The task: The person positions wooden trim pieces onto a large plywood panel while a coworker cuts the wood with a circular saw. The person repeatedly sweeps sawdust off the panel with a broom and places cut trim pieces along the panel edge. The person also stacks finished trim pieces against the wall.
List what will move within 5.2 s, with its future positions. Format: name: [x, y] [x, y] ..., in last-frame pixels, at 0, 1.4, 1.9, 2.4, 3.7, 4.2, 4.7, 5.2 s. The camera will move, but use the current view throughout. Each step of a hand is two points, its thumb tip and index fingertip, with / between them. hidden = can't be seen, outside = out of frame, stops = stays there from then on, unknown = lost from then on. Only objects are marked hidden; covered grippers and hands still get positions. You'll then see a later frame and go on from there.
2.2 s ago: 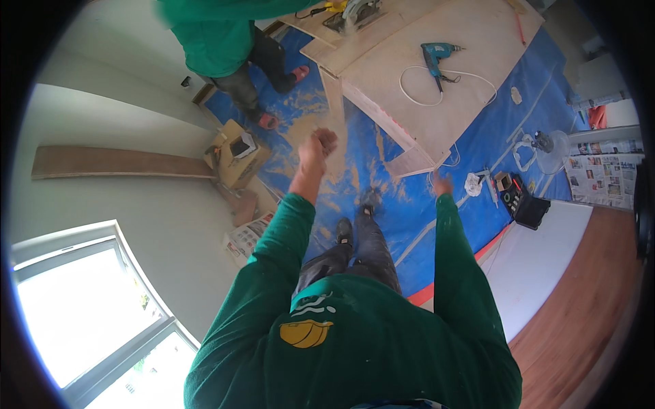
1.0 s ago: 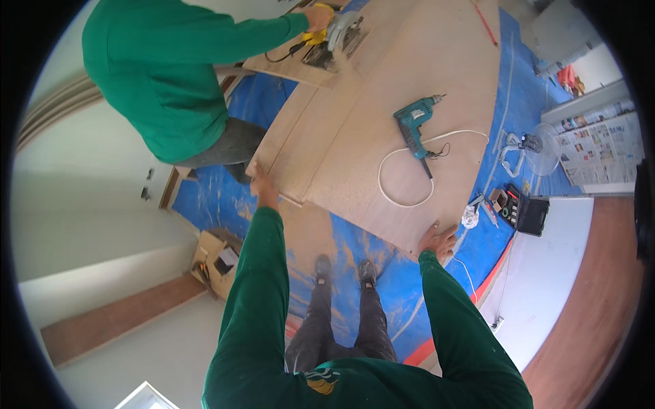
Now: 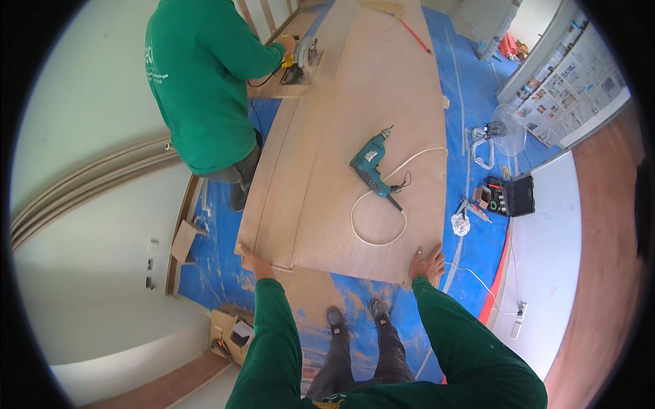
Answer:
long plywood trim strip: [274, 138] [287, 114] [286, 119] [285, 120] [290, 109] [285, 111] [291, 100] [290, 89]
left hand: [240, 242]/[247, 244] [239, 244]/[246, 246] [239, 243]/[247, 245] [239, 243]/[246, 246] [240, 244]/[246, 247] [245, 246]/[243, 246] [252, 223]/[249, 231] [254, 221]/[250, 234]
right hand: [421, 249]/[443, 245] [420, 252]/[443, 247] [420, 252]/[443, 247] [420, 252]/[443, 247] [420, 253]/[443, 247] [420, 255]/[443, 248] [422, 257]/[444, 250] [396, 273]/[419, 262]

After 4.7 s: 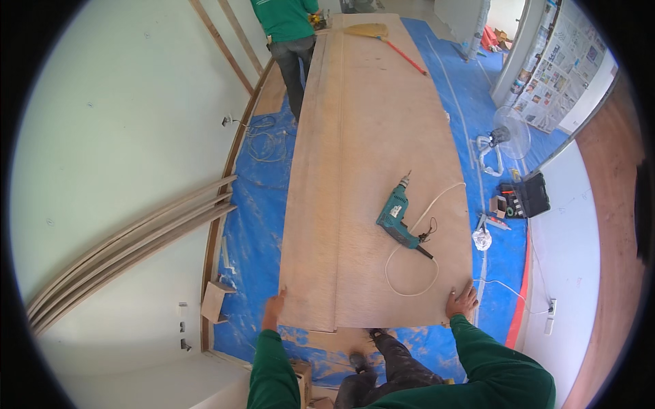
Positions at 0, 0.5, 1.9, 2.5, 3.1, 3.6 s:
long plywood trim strip: [302, 158] [301, 148] [300, 153] [294, 163] [279, 253] [184, 337]
left hand: [285, 287]/[282, 293] [287, 286]/[284, 298] [286, 286]/[284, 298] [275, 282]/[274, 294] [248, 339]/[246, 348] outside
right hand: [454, 291]/[474, 280] [432, 313]/[453, 298] [343, 330]/[346, 315] [339, 329]/[344, 313] [319, 333]/[316, 316] [256, 296]/[240, 277]

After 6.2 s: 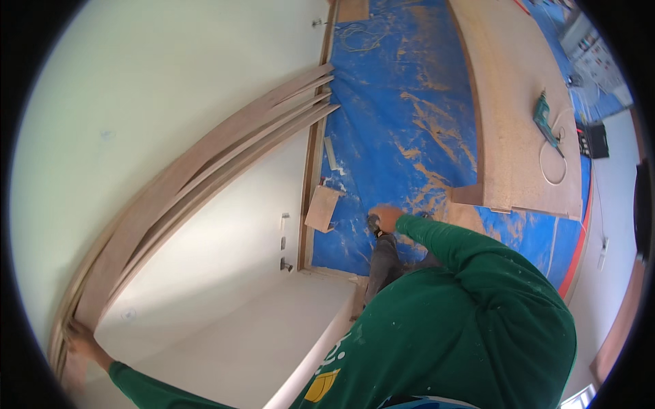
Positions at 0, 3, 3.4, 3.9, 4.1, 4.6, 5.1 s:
long plywood trim strip: [179, 174] [221, 135] [221, 135] hidden hidden hidden hidden
teal corded drill: [542, 116] [542, 116] [542, 116] [542, 116] [542, 116] [542, 119] [562, 154]
left hand: [74, 319]/[66, 324] [128, 254]/[107, 262] [430, 225]/[429, 216] [529, 148]/[524, 158] [526, 135]/[520, 144] [531, 135]/[520, 143] [552, 175]/[543, 189]
right hand: [375, 223]/[370, 213] [439, 258]/[440, 251] [489, 285]/[492, 280] [560, 271]/[563, 264] [593, 271]/[593, 267] [577, 286]/[575, 287] [614, 121]/[611, 119]

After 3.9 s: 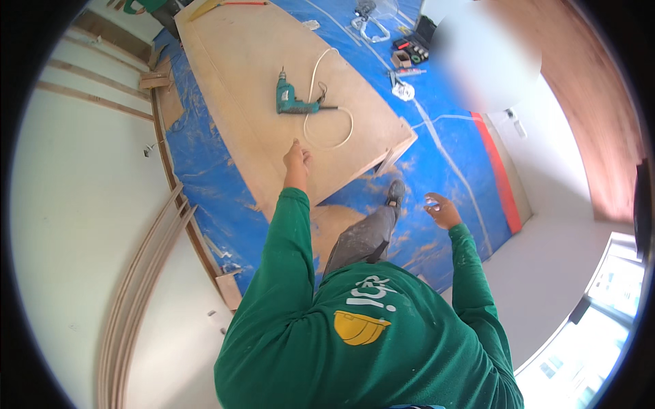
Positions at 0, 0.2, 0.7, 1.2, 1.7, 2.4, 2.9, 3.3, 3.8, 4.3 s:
teal corded drill: [289, 99] [289, 99] [289, 100] [331, 106] [333, 114] [300, 47] stops
straw broom with red handle: [223, 4] [223, 4] [223, 4] [223, 4] [223, 4] outside outside outside outside outside
left hand: [292, 138]/[303, 148] [306, 119]/[309, 131] [305, 117]/[305, 132] [352, 128]/[354, 148] [363, 121]/[370, 138] [306, 21]/[309, 25] [297, 17]/[300, 22] [315, 15]/[318, 18] [303, 20]/[307, 23] [323, 16]/[320, 19]
right hand: [428, 207]/[428, 195] [492, 159]/[489, 156] [497, 183]/[496, 186] [410, 2]/[407, 4] [284, 1]/outside [251, 6]/[255, 9] outside outside outside outside

